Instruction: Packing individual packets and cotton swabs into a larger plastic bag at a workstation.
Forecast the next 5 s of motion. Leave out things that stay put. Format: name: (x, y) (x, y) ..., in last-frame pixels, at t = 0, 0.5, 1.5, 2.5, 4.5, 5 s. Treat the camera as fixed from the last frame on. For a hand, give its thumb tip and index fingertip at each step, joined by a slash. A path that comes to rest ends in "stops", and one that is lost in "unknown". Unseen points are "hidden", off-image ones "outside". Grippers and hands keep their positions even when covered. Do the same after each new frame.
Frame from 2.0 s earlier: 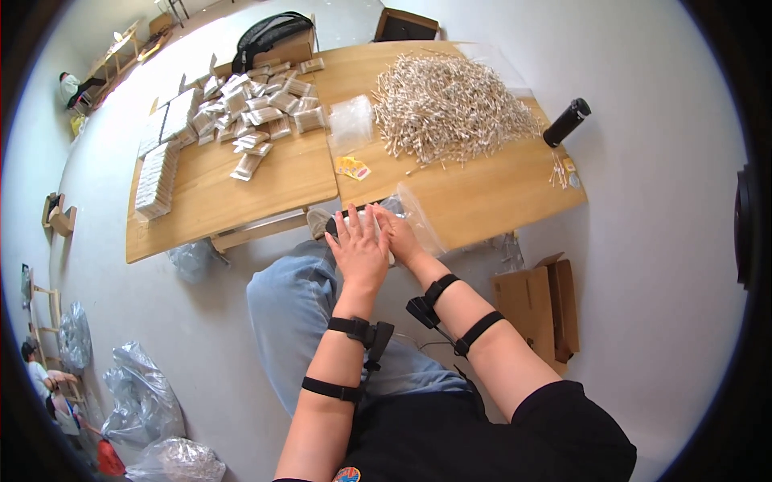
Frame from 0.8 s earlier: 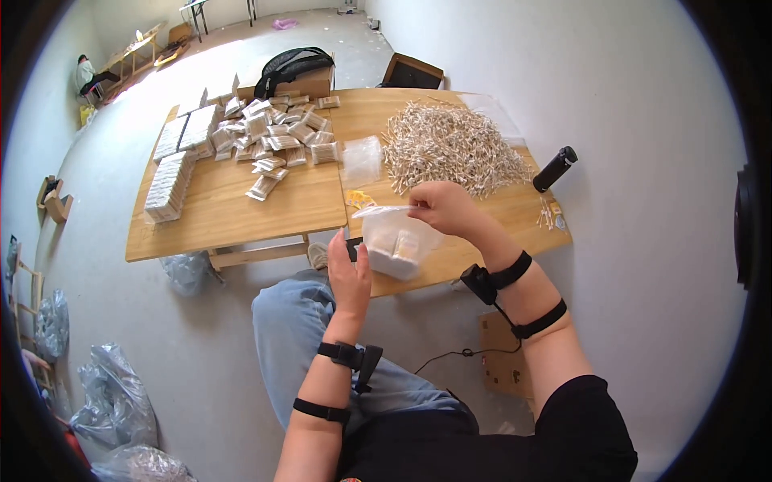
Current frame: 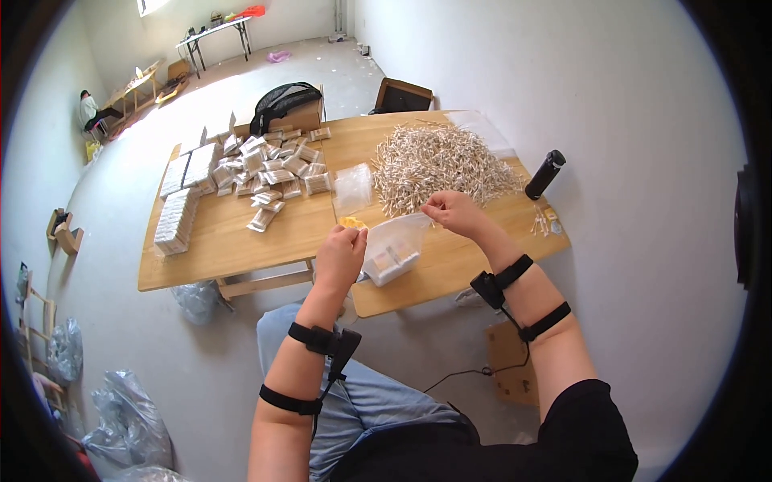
cotton swab packet: (265, 198) (265, 198) (265, 198) (301, 205) (406, 238) hidden
cotton swab packet: (271, 206) (271, 206) (271, 206) (303, 219) (392, 288) (400, 291)
left hand: (365, 233)/(360, 238) (370, 234)/(359, 237) (337, 229)/(323, 224) (303, 231)/(302, 209) (390, 298)/(380, 290) (393, 304)/(397, 291)
right hand: (425, 210)/(429, 209) (425, 217)/(421, 209) (461, 202)/(463, 201) (446, 263)/(450, 248) (432, 239)/(432, 232) (400, 264)/(395, 260)

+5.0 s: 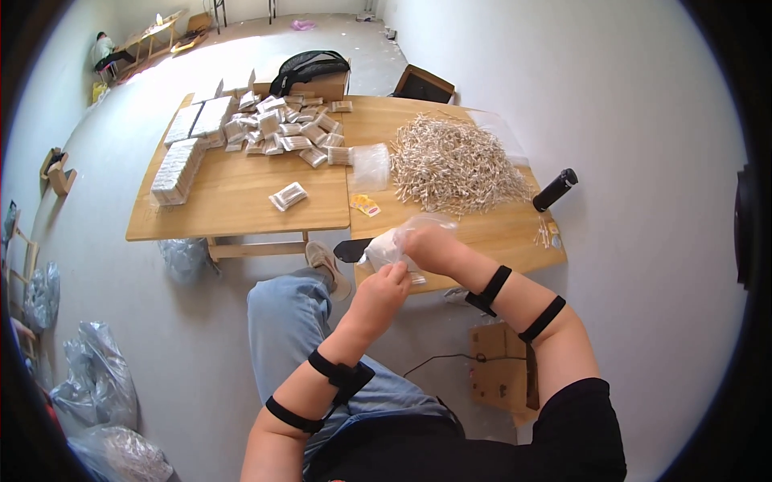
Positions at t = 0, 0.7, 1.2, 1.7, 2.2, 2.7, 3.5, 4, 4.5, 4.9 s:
large clear plastic bag: (396, 245) (389, 249) (388, 248) (406, 258) (404, 247) (395, 247) (393, 244) (401, 248) stops
cotton swab packet: (414, 277) (417, 277) (414, 268) (411, 238) (419, 241) hidden hidden hidden hidden hidden
left hand: (399, 289)/(405, 277) (408, 289)/(415, 274) (410, 281)/(411, 269) (403, 247)/(401, 239) (386, 261)/(391, 256) (394, 277)/(397, 273) (394, 274)/(399, 269) (352, 252)/(355, 228) (299, 184)/(293, 164) (281, 153)/(293, 139)
right hand: (409, 249)/(404, 245) (389, 269)/(378, 257) (385, 268)/(385, 262) (418, 250)/(411, 235) (426, 245)/(425, 235) (412, 248)/(409, 245) (387, 265)/(383, 261) (429, 251)/(420, 249) (450, 252)/(457, 237) (455, 254)/(459, 240)

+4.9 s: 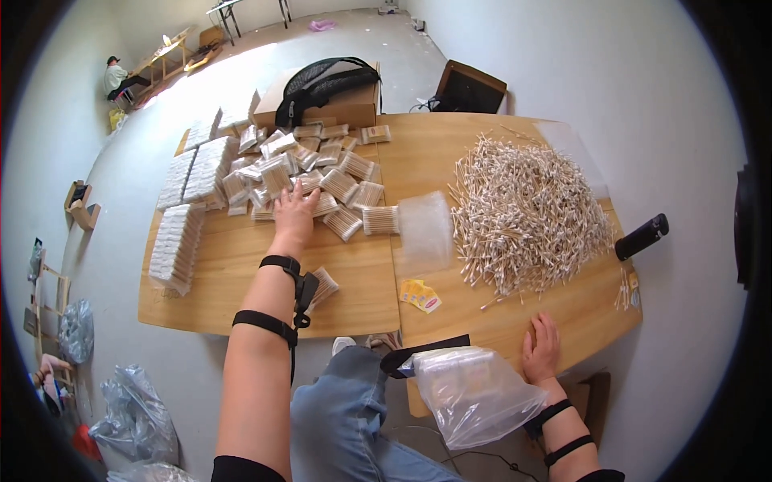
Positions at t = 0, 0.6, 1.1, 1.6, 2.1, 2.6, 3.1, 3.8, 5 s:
large clear plastic bag: (473, 393) (473, 393) (473, 393) (473, 393) (452, 376) (448, 379) (458, 405) (472, 429) (466, 355)
cotton swab packet: hidden (276, 218) (431, 435) (516, 410) hidden hidden hidden hidden hidden
cotton swab packet: hidden hidden (452, 459) (483, 463) (481, 455) (480, 448) (477, 440) (512, 419) hidden
left hand: (303, 210)/(316, 189) (296, 237)/(294, 222) (439, 462)/(449, 424) (460, 472)/(482, 452) (465, 437)/(474, 420) (466, 444)/(472, 428) (450, 453)/(469, 442) (475, 453)/(474, 441) (476, 385)/(475, 379)
right hand: (529, 337)/(536, 320) (525, 330)/(532, 316) (556, 360)/(554, 332) (533, 416)/(529, 402) (466, 371)/(467, 365) (454, 384)/(451, 370) (490, 418)/(482, 411) (531, 421)/(528, 414) (511, 367)/(518, 350)

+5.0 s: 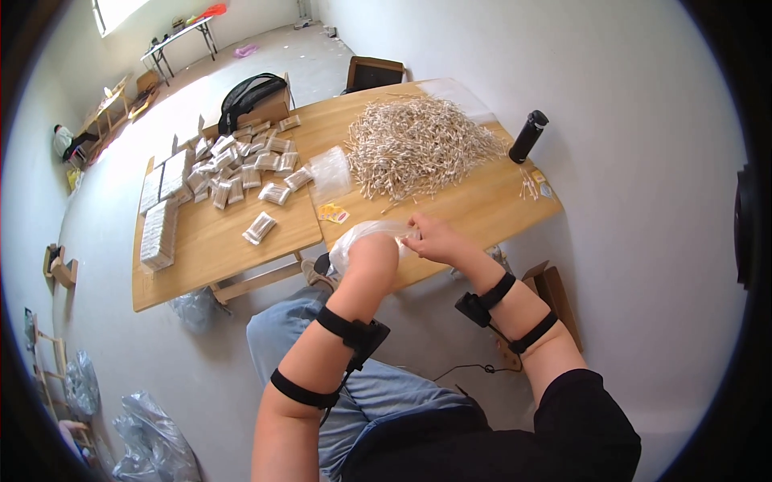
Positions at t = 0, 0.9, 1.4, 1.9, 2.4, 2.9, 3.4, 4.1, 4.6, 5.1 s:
large clear plastic bag: (368, 239) (346, 246) (382, 252) (374, 263) (380, 270) (358, 252) (357, 257) (361, 248) (362, 256) (362, 256)
cotton swab packet: (259, 228) (259, 228) (259, 228) (260, 225) (253, 228) (342, 224) (360, 247) hidden hidden hidden
left hand: (380, 256)/(381, 255) (378, 230)/(383, 243) (378, 246)/(375, 250) (262, 234)/(256, 227) (249, 239)/(249, 230) (333, 237)/(334, 219) (332, 247)/(319, 235) (340, 250)/(335, 242) (324, 237)/(319, 228) (297, 213)/(283, 196)
right hand: (407, 240)/(411, 228) (384, 222)/(387, 220) (409, 223)/(407, 214) (428, 240)/(430, 230) (427, 241)/(426, 234) (403, 203)/(396, 180) (381, 246)/(377, 238) (358, 259)/(355, 254) (372, 264)/(367, 260) (432, 237)/(437, 218)

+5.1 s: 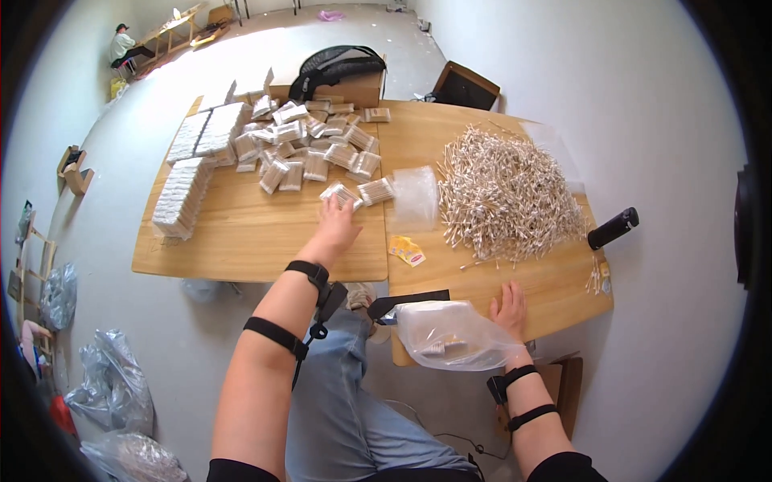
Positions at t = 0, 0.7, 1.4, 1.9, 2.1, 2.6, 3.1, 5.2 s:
large clear plastic bag: (451, 335) (451, 335) (465, 339) (453, 330) (457, 328) (457, 332) (444, 319) (440, 327)
cotton swab packet: (340, 196) (315, 225) (383, 264) (469, 311) (479, 315) (463, 327) hidden hidden
left hand: (360, 228)/(349, 201) (315, 242)/(315, 231) (460, 335)/(474, 319) (454, 318)/(460, 299) (466, 322)/(474, 303) (445, 333)/(455, 318) (449, 324)/(454, 317) (305, 191)/(287, 162)
right hand: (494, 302)/(506, 285) (493, 296)/(503, 283) (491, 326)/(500, 316) (477, 326)/(490, 306) (491, 306)/(495, 297) (498, 305)/(497, 300) (490, 315)/(490, 310) (495, 309)/(501, 295)

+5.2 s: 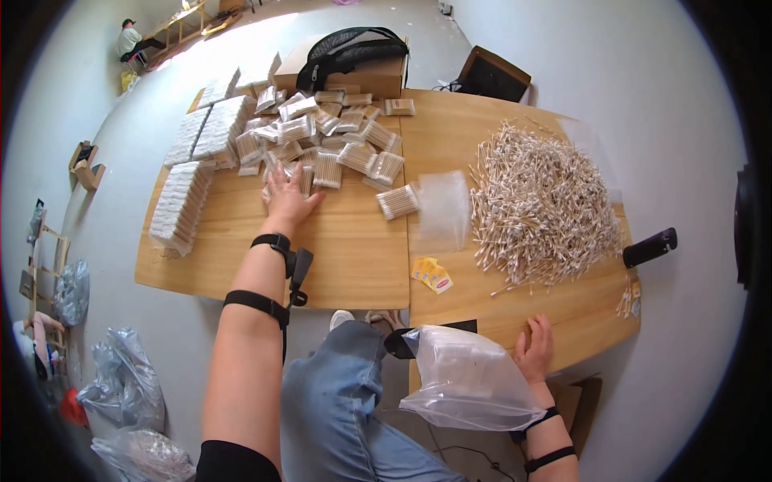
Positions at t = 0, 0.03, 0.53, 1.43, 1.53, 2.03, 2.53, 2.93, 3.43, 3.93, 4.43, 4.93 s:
large clear plastic bag: (468, 378) (468, 378) (468, 378) (468, 378) (468, 378) (468, 378) (462, 378) (459, 379) (451, 370) (478, 398) (478, 406) (472, 374)
cotton swab packet: (280, 181) (278, 182) (297, 228) (465, 476) outside (498, 419) (502, 382) (456, 373) hidden hidden hidden hidden
cotton swab packet: (303, 180) (301, 180) (300, 225) (452, 476) (448, 481) (434, 433) (421, 419) (410, 408) (404, 414) (444, 424) (527, 417) (484, 386)
left hand: (320, 197)/(299, 165) (319, 198)/(298, 167) (302, 243)/(302, 220) (460, 460)/(478, 423) (442, 465)/(476, 437) (422, 436)/(435, 419) (415, 398)/(428, 384) (436, 431)/(458, 417) (448, 439)/(460, 426) (449, 448)/(459, 435) (467, 407)/(473, 388) (448, 378)/(469, 353)
right hand: (523, 336)/(532, 322) (523, 336)/(531, 322) (515, 328)/(524, 314) outside outside (496, 427)/(500, 411) (495, 389)/(497, 372) (457, 388)/(449, 373) (451, 377)/(450, 362) (486, 408)/(473, 391) (530, 426)/(540, 410) (493, 393)/(493, 386)

